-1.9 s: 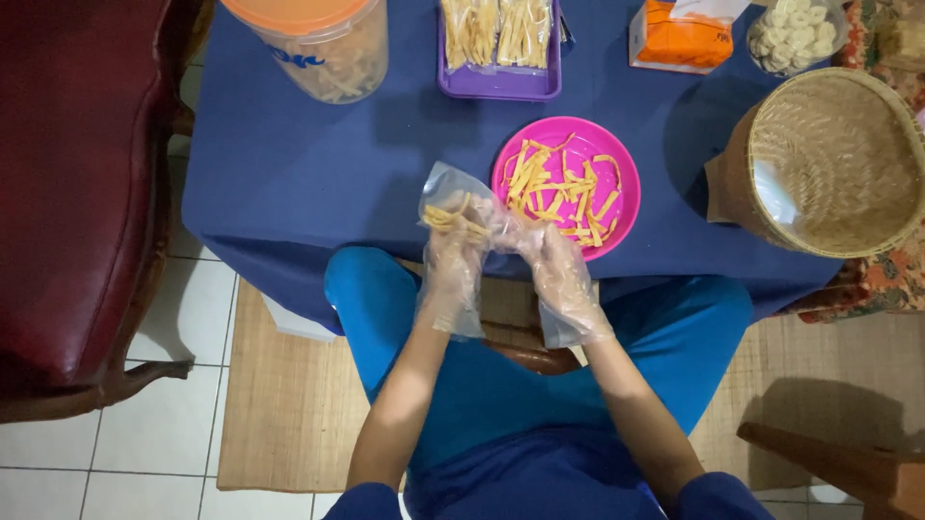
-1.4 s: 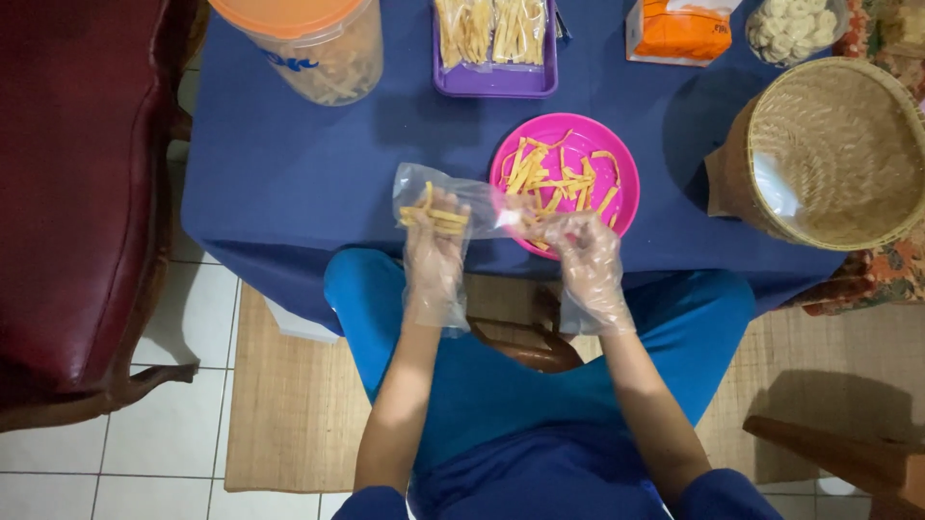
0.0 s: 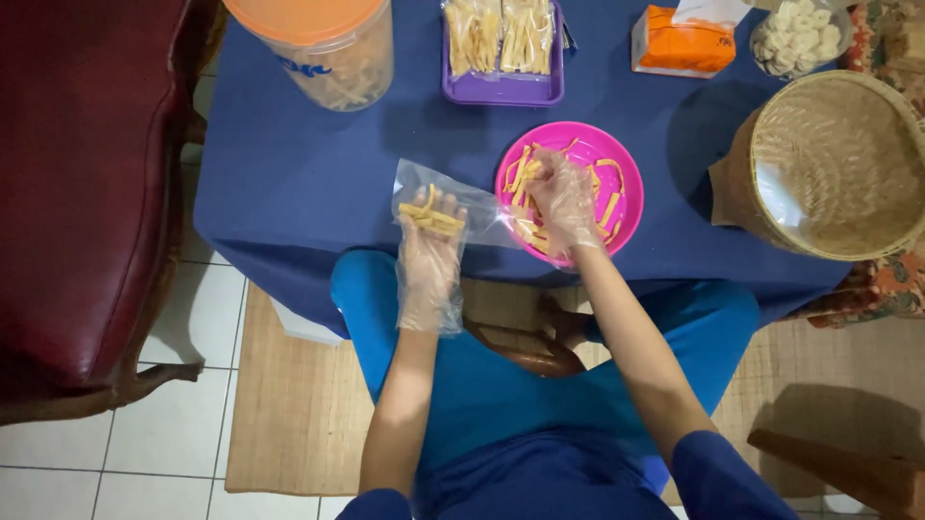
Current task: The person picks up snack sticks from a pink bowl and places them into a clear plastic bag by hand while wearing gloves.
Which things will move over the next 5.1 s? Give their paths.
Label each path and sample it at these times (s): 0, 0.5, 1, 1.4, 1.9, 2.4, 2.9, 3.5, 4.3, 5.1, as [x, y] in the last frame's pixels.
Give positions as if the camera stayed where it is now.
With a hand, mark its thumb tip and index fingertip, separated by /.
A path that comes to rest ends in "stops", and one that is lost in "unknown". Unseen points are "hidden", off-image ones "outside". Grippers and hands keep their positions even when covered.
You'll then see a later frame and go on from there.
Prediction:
clear plastic bag: [449, 209] [451, 206] [468, 205] [473, 205] [470, 208] [472, 208] [468, 207] [465, 210] [468, 206] [455, 207]
yellow snack stick: [533, 169] [568, 183] [536, 227] [499, 218] hidden hidden hidden hidden hidden hidden
left hand: [398, 217]/[420, 193] [404, 214]/[412, 192] [426, 214]/[432, 197] [436, 213]/[434, 195] [441, 213]/[441, 198] [447, 211]/[444, 200] [471, 217]/[441, 196] [495, 230]/[440, 199] [469, 220]/[452, 202] [414, 213]/[415, 200]
right hand: [527, 188]/[532, 160] [576, 176]/[589, 159] [548, 231]/[568, 228] [516, 230]/[528, 221] [493, 217]/[504, 212] [498, 214]/[511, 208] [491, 216]/[507, 207] [489, 250]/[513, 248] [534, 228]/[552, 219] [578, 195]/[590, 194]

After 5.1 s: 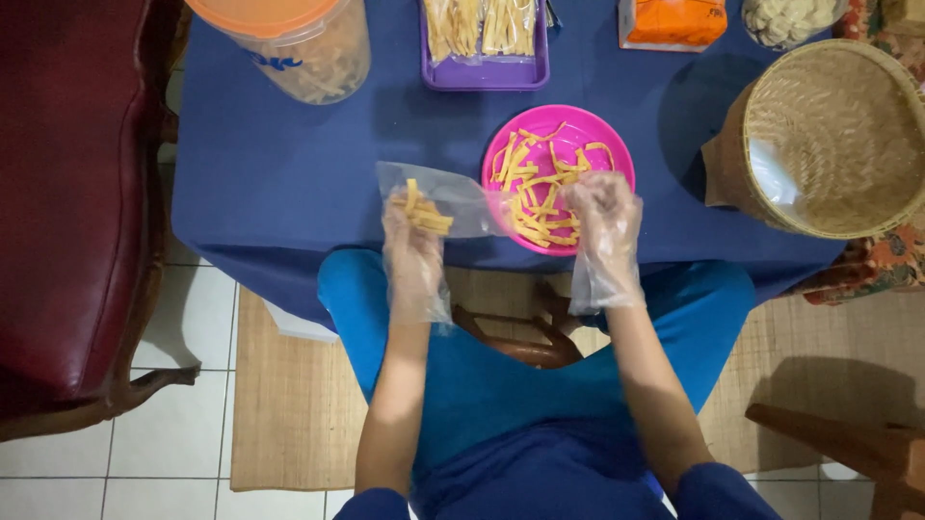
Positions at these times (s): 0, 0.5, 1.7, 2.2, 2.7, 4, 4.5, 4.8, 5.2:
clear plastic bag: [438, 202] [433, 205] [457, 209] [461, 207] [463, 208] [455, 202] [472, 214] [480, 209] [425, 179]
yellow snack stick: hidden hidden [512, 218] [488, 208] hidden hidden hidden hidden hidden
left hand: [395, 211]/[395, 197] [383, 213]/[391, 201] [419, 212]/[412, 191] [428, 213]/[419, 194] [432, 209]/[426, 194] [438, 211]/[423, 195] [437, 216]/[427, 193] [473, 230]/[453, 195] [403, 205]/[391, 185]
right hand: [561, 187]/[573, 185] [521, 176]/[516, 153] [532, 225]/[553, 223] [507, 223]/[520, 219] [498, 219]/[504, 206] [523, 222]/[531, 220] [545, 220]/[562, 218] [546, 209]/[560, 206] [565, 180]/[568, 159]

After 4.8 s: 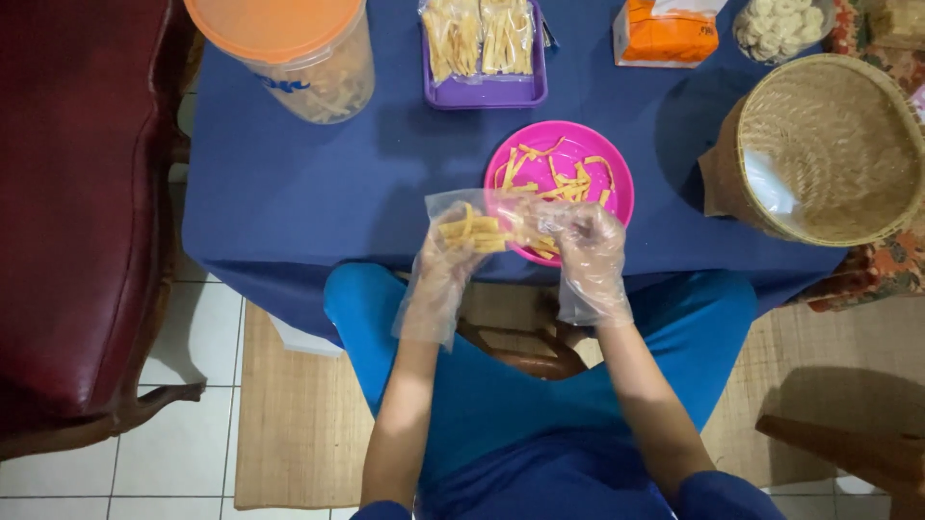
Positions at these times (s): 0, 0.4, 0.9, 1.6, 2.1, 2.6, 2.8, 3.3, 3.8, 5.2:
clear plastic bag: [483, 222] [429, 194] [415, 182] [434, 191] [461, 200] [476, 209] [492, 214] [487, 221] [490, 223] [489, 228]
long yellow snack sticks: hidden hidden hidden hidden [586, 184] [587, 193] [547, 199] [495, 213] hidden hidden
left hand: [476, 242]/[456, 209] [408, 219]/[396, 200] [399, 222]/[375, 199] [422, 223]/[399, 197] [435, 225]/[422, 199] [442, 223]/[440, 200] [459, 226]/[457, 206] [463, 227]/[461, 213] [465, 230]/[456, 210] [476, 236]/[471, 218]
right hand: [547, 221]/[560, 218] [565, 193]/[568, 173] [551, 216]/[549, 202] [553, 198]/[549, 187] [598, 182]/[622, 174] [590, 188]/[615, 186] [558, 195]/[581, 187] [528, 206]/[540, 197] [535, 216]/[553, 204] [522, 227]/[527, 206]

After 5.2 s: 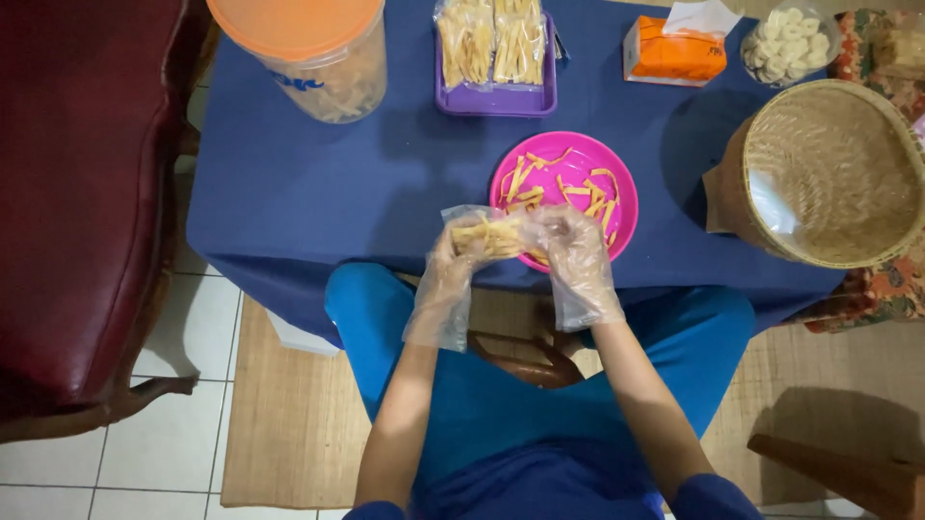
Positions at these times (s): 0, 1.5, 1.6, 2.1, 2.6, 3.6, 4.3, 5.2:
clear plastic bag: [494, 233] [445, 204] [446, 203] [470, 216] [503, 230] [497, 231] stops
yellow snack stick: hidden hidden hidden [554, 202] [551, 222] [496, 218] hidden hidden
left hand: [481, 240]/[476, 222] [421, 218]/[413, 203] [425, 215]/[418, 201] [458, 231]/[434, 207] [487, 242]/[467, 214] [472, 229]/[470, 219] [482, 236]/[464, 218] [486, 242]/[464, 221]
right hand: [527, 233]/[533, 213] [541, 237]/[543, 226] [542, 237]/[544, 228] [564, 217]/[573, 198] [574, 229]/[588, 216] [555, 225]/[539, 206] [514, 243]/[526, 209] [524, 243]/[525, 242]

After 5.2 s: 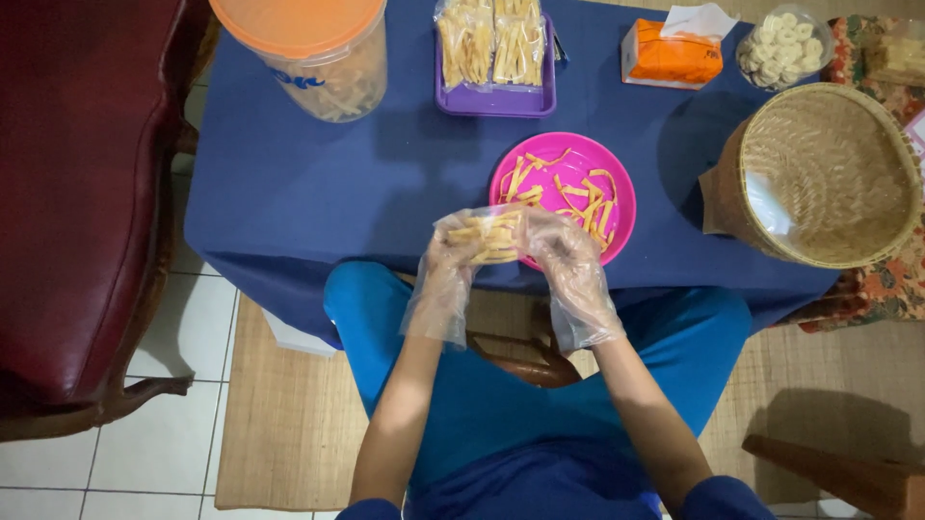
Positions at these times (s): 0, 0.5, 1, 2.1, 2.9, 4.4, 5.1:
clear plastic bag: [491, 233] [483, 236] [481, 235] [476, 216] [461, 204] [483, 228] [505, 218]
left hand: [487, 242]/[464, 221] [482, 236]/[457, 220] [462, 225]/[455, 218] [437, 219]/[441, 210] [434, 218]/[437, 204] [450, 221]/[456, 211] [511, 257]/[480, 224]
right hand: [525, 243]/[526, 241] [522, 247]/[523, 244] [529, 248]/[526, 245] [562, 189]/[566, 188] [524, 230]/[525, 213] [543, 228]/[535, 229] [547, 229]/[556, 216]

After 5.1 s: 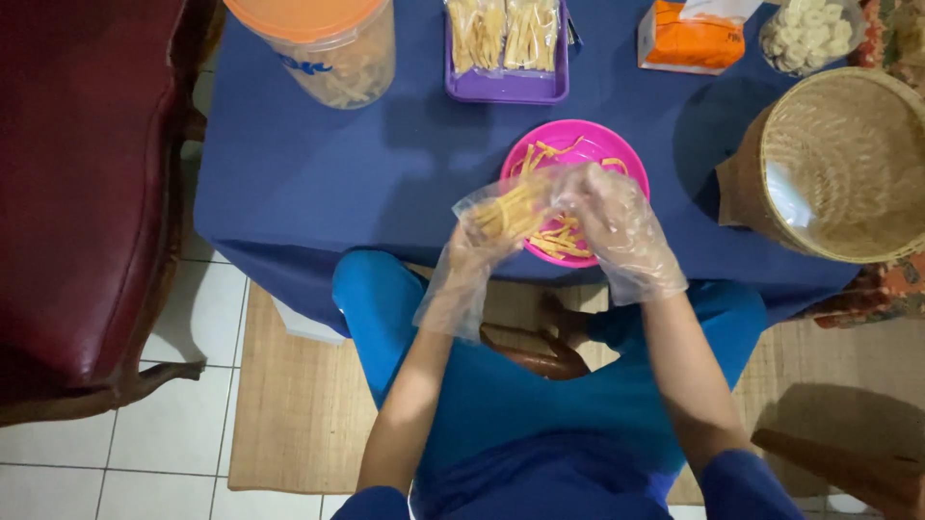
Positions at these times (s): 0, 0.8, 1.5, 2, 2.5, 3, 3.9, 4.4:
clear plastic bag: [515, 207] [496, 186] [474, 175] [494, 192] [501, 207] [514, 220] stops
long yellow snack stick: hidden hidden hidden hidden hidden [582, 205] [536, 209] [525, 211]
left hand: [520, 247]/[488, 213] [492, 226]/[466, 197] [468, 214]/[444, 190] [482, 227]/[458, 200] [473, 218]/[464, 202] [467, 213]/[482, 206] [484, 218]/[486, 210] [513, 236]/[499, 212]
right hand: [558, 218]/[567, 205] [580, 168]/[586, 162] [556, 247]/[551, 233] [543, 238]/[544, 219] [604, 204]/[616, 201] [609, 203]/[633, 198] [568, 222]/[576, 211] [561, 219]/[557, 205]

